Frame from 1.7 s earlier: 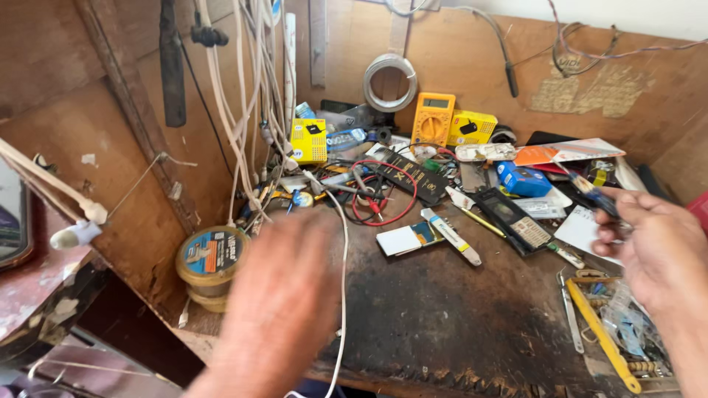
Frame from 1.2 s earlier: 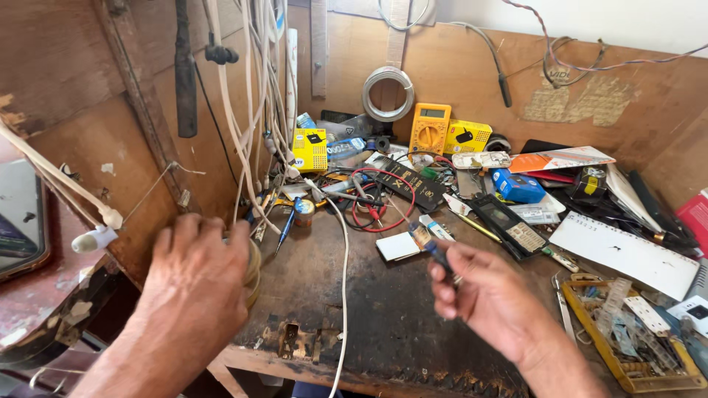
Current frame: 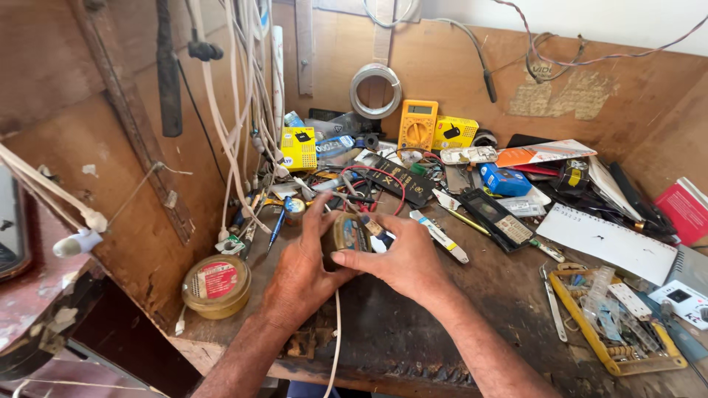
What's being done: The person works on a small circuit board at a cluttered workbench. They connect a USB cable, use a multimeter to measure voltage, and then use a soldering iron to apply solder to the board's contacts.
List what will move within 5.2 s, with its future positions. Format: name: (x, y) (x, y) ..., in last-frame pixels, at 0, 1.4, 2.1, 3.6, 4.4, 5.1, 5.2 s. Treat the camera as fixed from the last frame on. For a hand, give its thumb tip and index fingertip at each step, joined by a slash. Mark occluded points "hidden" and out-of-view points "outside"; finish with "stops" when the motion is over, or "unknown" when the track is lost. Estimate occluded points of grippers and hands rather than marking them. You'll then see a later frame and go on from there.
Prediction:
blue-handled screwdriver: (379, 233) (382, 221) (376, 226) (378, 221) (532, 238) (381, 235) (376, 232)
small amber flux tub: (335, 240) (338, 246) (343, 226) (344, 231) (331, 222) (335, 224) (337, 224)
round lid with blue and orange label: (352, 234) (355, 242) (353, 224) (352, 227) (511, 248) (516, 260) (516, 260)
left hand: (357, 266)/(324, 190) (361, 275)/(341, 211) (330, 192)/(350, 204) (336, 198)/(347, 219) (307, 188)/(346, 208) (312, 192)/(351, 208) (313, 191)/(351, 211)
right hand: (340, 258)/(359, 225) (348, 247)/(351, 235) (344, 254)/(356, 201) (339, 241)/(351, 237) (482, 262)/(533, 245) (365, 238)/(368, 217) (361, 235)/(363, 217)

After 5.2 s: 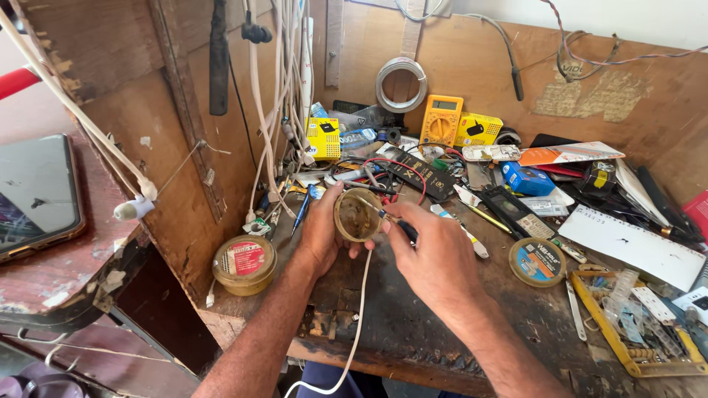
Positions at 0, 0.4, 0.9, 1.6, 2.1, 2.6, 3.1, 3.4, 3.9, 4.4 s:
blue-handled screwdriver: (400, 224) (383, 225) (405, 229) (468, 244) (471, 251) (481, 259) (473, 259) (467, 259) (469, 264) (469, 265)
small amber flux tub: (358, 216) (356, 215) (356, 210) (362, 198) (330, 221) stops
left hand: (337, 182)/(373, 204) (336, 183)/(369, 205) (331, 179)/(368, 200) (390, 217)/(349, 174) (350, 235)/(312, 182) (425, 244)/(419, 206) (418, 246)/(408, 202) stops
right hand: (385, 227)/(387, 209) (372, 222)/(374, 211) (398, 232)/(395, 221) (456, 243)/(453, 231) (456, 244)/(453, 234) (468, 249)/(473, 244) (460, 254)/(466, 247) (453, 255)/(458, 246) (459, 263)/(461, 251) (459, 261)/(462, 250)

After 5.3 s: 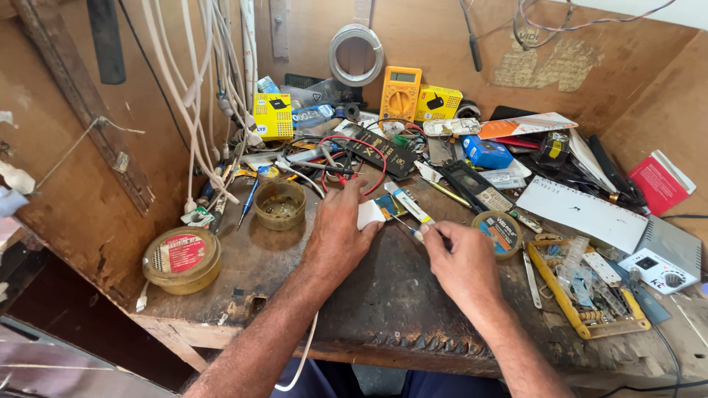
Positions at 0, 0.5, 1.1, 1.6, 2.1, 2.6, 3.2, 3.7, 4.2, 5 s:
right hand: (423, 229)/(422, 239) (410, 241)/(415, 227) (415, 236)/(420, 223) (424, 235)/(428, 229) (421, 221)/(422, 242) (426, 220)/(423, 244) (419, 220)/(424, 239) (422, 229)/(430, 236) (417, 233)/(427, 231) (420, 244)/(425, 231)

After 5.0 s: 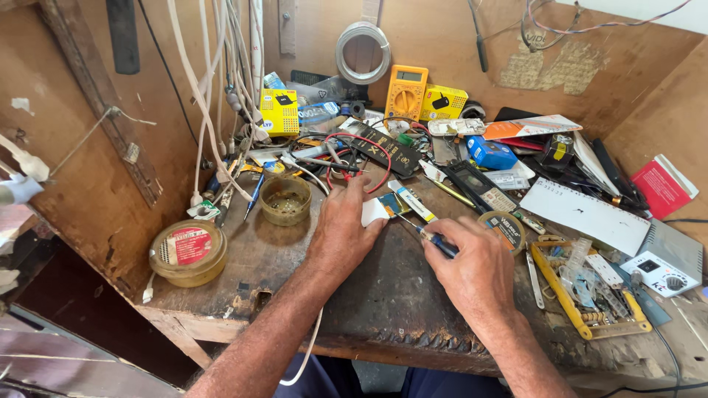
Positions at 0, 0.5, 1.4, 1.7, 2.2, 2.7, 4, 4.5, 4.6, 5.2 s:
blue-handled screwdriver: (435, 240) (419, 239) (426, 237) (427, 232) (425, 236) (425, 235) (426, 234) (427, 236) (427, 239) (452, 210)
right hand: (425, 243)/(430, 230) (421, 250)/(424, 239) (424, 232)/(430, 237) (421, 226)/(428, 231) (418, 230)/(424, 234) (415, 230)/(423, 232) (415, 230)/(422, 230) (416, 234)/(422, 235) (417, 236)/(424, 237) (445, 207)/(458, 207)

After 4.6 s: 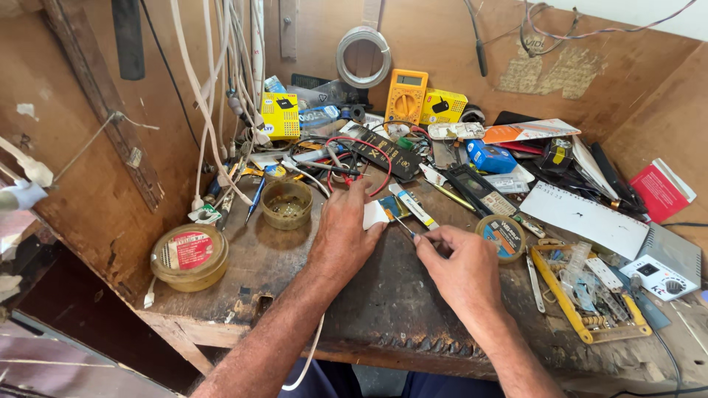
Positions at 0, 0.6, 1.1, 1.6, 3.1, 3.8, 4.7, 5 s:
blue-handled screwdriver: (429, 242) (453, 214) (456, 218) hidden hidden hidden hidden hidden
purple soldering iron: hidden outside outside outside (540, 192) (507, 186) (444, 221) (448, 218)
small white and blue circuit board: (383, 211) (387, 209) (388, 209) (387, 214) (387, 214) (387, 214) (396, 204) (392, 201)
left hand: (380, 226)/(368, 182) (382, 223)/(368, 183) (390, 222)/(376, 192) (519, 258)/(539, 204) (537, 178)/(528, 195) (464, 213)/(444, 200) (381, 224)/(374, 183) (378, 218)/(370, 176)
right hand: (418, 240)/(426, 241) (446, 211)/(460, 211) (453, 214)/(464, 213) (575, 232)/(589, 229) (597, 253)/(613, 246) (536, 192)/(506, 177) (425, 218)/(432, 195) (429, 216)/(440, 197)

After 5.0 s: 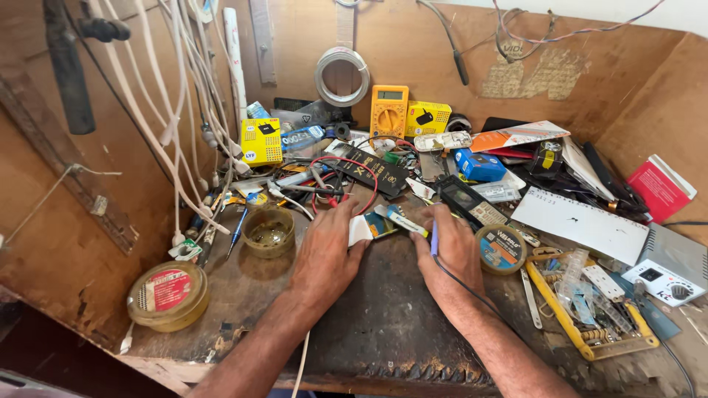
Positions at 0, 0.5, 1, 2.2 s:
purple soldering iron: (435, 237) (431, 243) (457, 239) (477, 244)
white glue tube: (403, 221) (409, 220) (433, 221) (433, 221)
left hand: (364, 241)/(352, 199) (363, 242)/(350, 202) (364, 244)/(351, 210) (380, 249)/(377, 222)
right hand: (417, 235)/(426, 215) (422, 233)/(423, 219) (445, 222)/(435, 201) (464, 222)/(463, 207)

